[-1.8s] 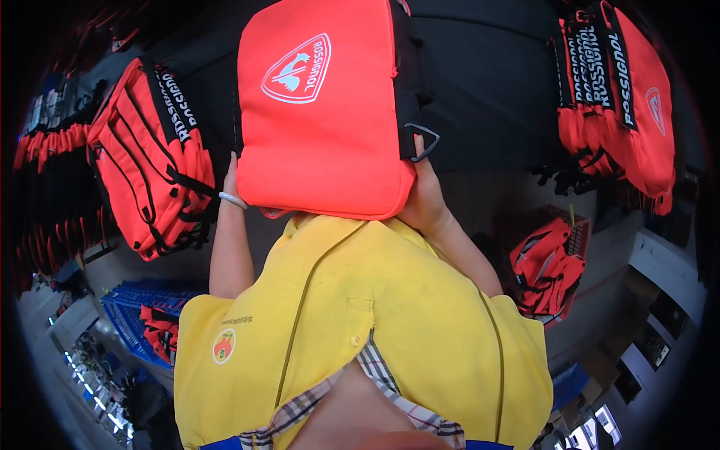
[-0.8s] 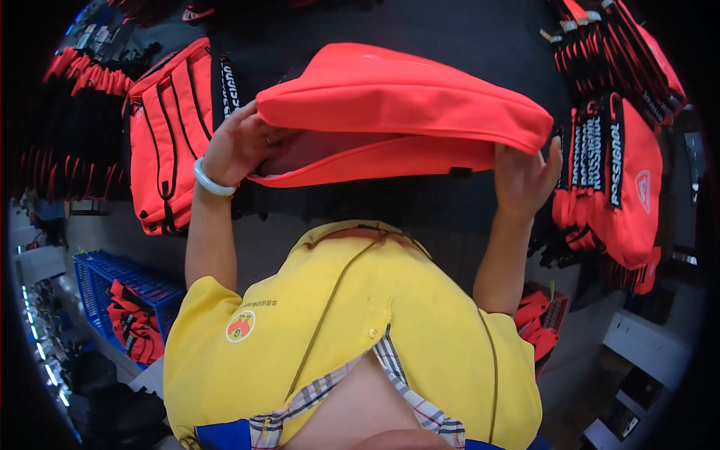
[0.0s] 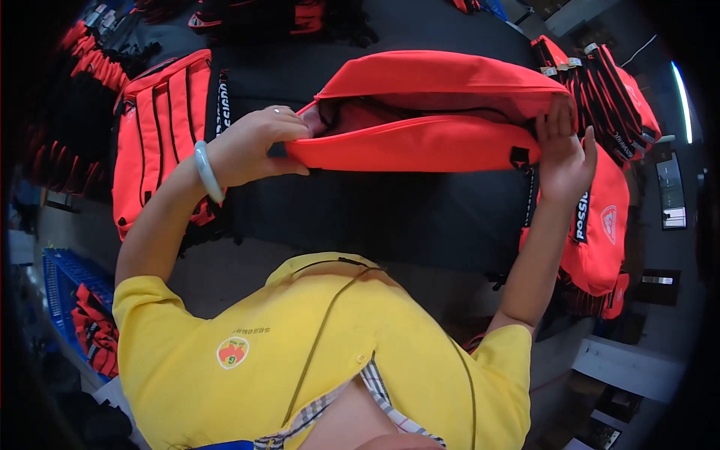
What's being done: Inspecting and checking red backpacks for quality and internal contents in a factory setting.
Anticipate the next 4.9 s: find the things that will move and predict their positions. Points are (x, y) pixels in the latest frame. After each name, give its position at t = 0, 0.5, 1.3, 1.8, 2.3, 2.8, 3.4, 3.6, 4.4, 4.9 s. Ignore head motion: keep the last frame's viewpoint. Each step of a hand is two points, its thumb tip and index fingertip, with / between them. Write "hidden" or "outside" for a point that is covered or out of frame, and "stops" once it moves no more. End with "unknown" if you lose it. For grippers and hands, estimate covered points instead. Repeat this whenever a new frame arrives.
red Rossignol backpack: (428, 115) (486, 119) (496, 129) (500, 115) (493, 105) (491, 102) (489, 102) (499, 117) (490, 159) (497, 163)
left hand: (304, 168)/(305, 147) (461, 100)/(454, 112) (483, 99)/(470, 101) (493, 51)/(493, 59) (465, 33)/(466, 44) (451, 28)/(452, 38) (434, 46)/(439, 59) (451, 66)/(453, 80) (457, 129)/(454, 140) (446, 115)/(456, 130)
right hand: (591, 128)/(568, 100) (489, 122)/(506, 122) (557, 118)/(557, 135) (585, 136)/(589, 130) (467, 147)/(463, 142) (462, 138)/(457, 136) (432, 284)/(438, 284) (470, 233)/(472, 233) (489, 166)/(486, 175) (447, 172)/(464, 167)

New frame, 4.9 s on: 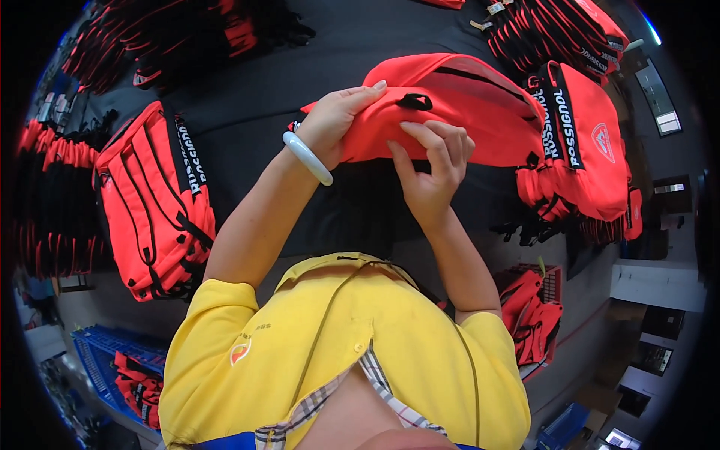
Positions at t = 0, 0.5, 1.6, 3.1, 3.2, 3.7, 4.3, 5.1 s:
red Rossignol backpack: (444, 110) (432, 109) (357, 120) (400, 86) (401, 88) (351, 174) (336, 192) (350, 173)
left hand: (376, 82)/(394, 92) (361, 78)/(373, 86) (211, 76)/(221, 67) (289, 8)/(287, 14) (267, 22)/(264, 21) (246, 241)/(246, 235) (309, 237)/(304, 211) (384, 158)/(371, 167)
right hand: (395, 138)/(407, 127) (418, 249)/(422, 246) (451, 152)/(435, 140) (501, 103)/(488, 99) (502, 116)/(492, 110) (424, 253)/(418, 249) (405, 192)/(404, 182) (406, 231)/(413, 237)

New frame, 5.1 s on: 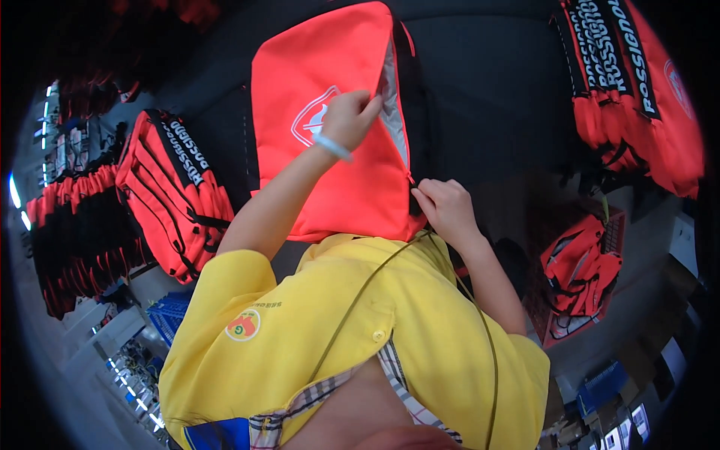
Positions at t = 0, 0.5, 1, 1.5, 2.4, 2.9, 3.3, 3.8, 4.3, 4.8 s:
red Rossignol backpack: (335, 129) (182, 197) (167, 223) (210, 202) (235, 198) (225, 187) (212, 196) (224, 214) (216, 221) (203, 231)
small black thread snips on a cord: hidden hidden hidden hidden hidden hidden hidden (433, 122) (205, 181) (181, 200)
left hand: (379, 100)/(367, 113) (198, 220)/(208, 240) (163, 243)/(135, 248) (175, 207)/(136, 182) (191, 155)/(165, 135) (133, 147)/(119, 145) (151, 161)/(132, 146) (177, 175)/(156, 162) (180, 194)/(159, 183) (183, 210)/(163, 199)
right hand: (417, 192)/(427, 198) (328, 152)/(332, 139) (201, 139)/(206, 142) (275, 164)/(269, 150) (340, 163)/(328, 150) (380, 221)/(376, 230) (451, 211)/(460, 203) (441, 135)/(428, 119) (206, 194)/(201, 177) (186, 205)/(176, 193)

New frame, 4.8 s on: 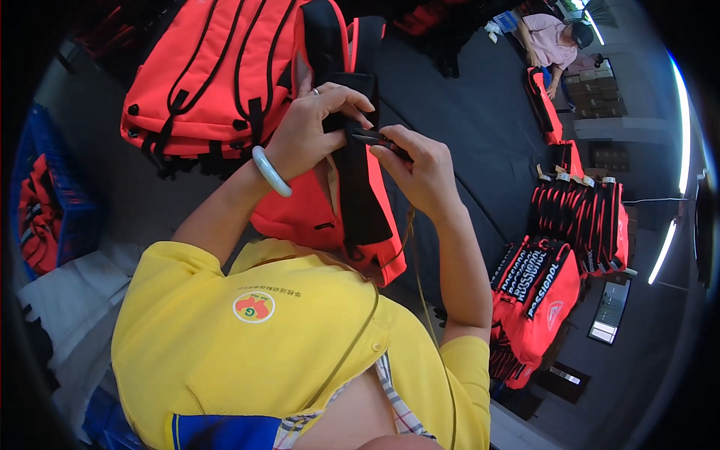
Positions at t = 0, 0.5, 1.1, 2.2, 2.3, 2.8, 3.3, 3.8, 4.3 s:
red Rossignol backpack: (343, 174) (319, 175) (348, 191) (368, 195) (369, 194) (372, 183) (371, 180) (373, 187) (424, 201)
small black thread snips on a cord: (379, 141) (448, 185) hidden hidden hidden hidden hidden hidden hidden
left hand: (345, 134)/(365, 109) (329, 118)/(343, 98) (353, 115)/(369, 97) (294, 167)/(297, 173) (292, 167)/(296, 172) (272, 165)/(275, 170) (307, 168)/(296, 141) (319, 189)/(315, 162) (459, 148)/(429, 157)
right hand: (380, 151)/(387, 135) (438, 193)/(438, 189) (439, 302)/(455, 293) (408, 258)/(386, 270) (406, 258)/(383, 269) (420, 254)/(403, 243) (455, 191)/(453, 189) (420, 122)/(430, 120) (475, 248)/(467, 232)

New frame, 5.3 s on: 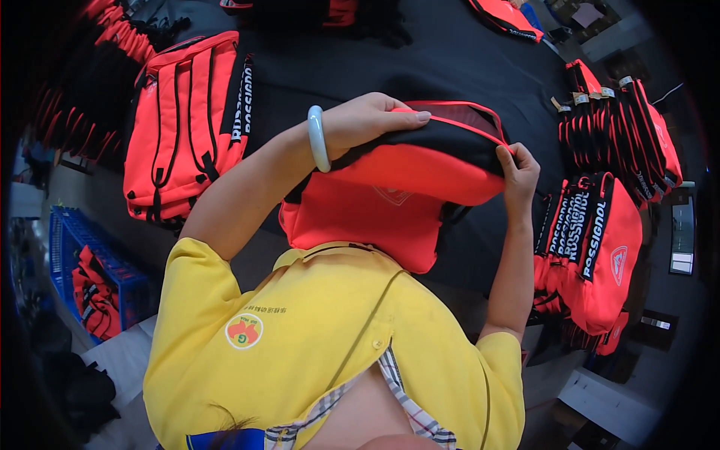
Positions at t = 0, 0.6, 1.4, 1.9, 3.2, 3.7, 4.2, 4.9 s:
red Rossignol backpack: (394, 174) (389, 184) (386, 185) (358, 177) (384, 176) (406, 204) (415, 211) (409, 224)
left hand: (425, 118)/(424, 139) (418, 132)/(417, 147) (393, 130)/(392, 152) (244, 85)/(252, 98) (322, 128)/(328, 110) (343, 190)/(357, 164) (347, 212)/(372, 184) (343, 232)/(380, 202)
right hand: (497, 146)/(502, 161) (507, 146)/(511, 160) (513, 141)/(513, 159) (463, 183)/(454, 194) (377, 240)/(359, 221) (393, 205)/(392, 202) (361, 236)/(368, 236) (369, 253)/(381, 255)

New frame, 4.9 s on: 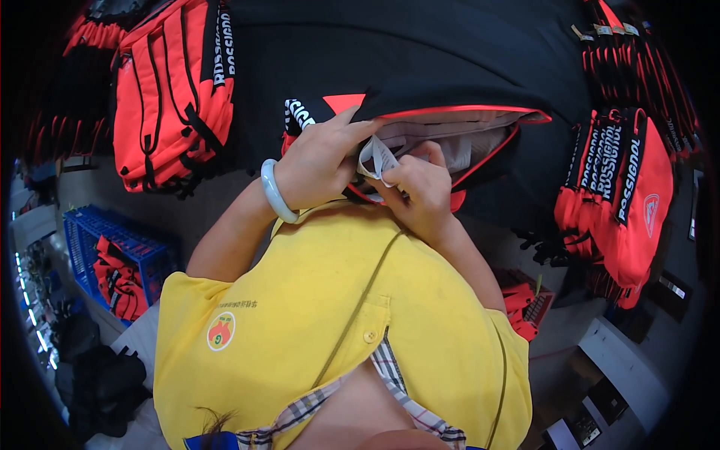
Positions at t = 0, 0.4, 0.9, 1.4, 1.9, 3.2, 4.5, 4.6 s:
red Rossignol backpack: (422, 141) (420, 143) (420, 137) (422, 129) outside (459, 122) (433, 115) (430, 117)
left hand: (342, 156)/(383, 116) (349, 158)/(383, 123) (369, 123)/(369, 100) (371, 78)/(385, 52) (676, 156)/(657, 87) (445, 119)/(463, 139) (382, 213)/(380, 168) (364, 198)/(357, 170)
right hand: (375, 179)/(389, 179) (376, 186)/(389, 183) (450, 140)/(456, 134) (462, 58)/(471, 21) unknown

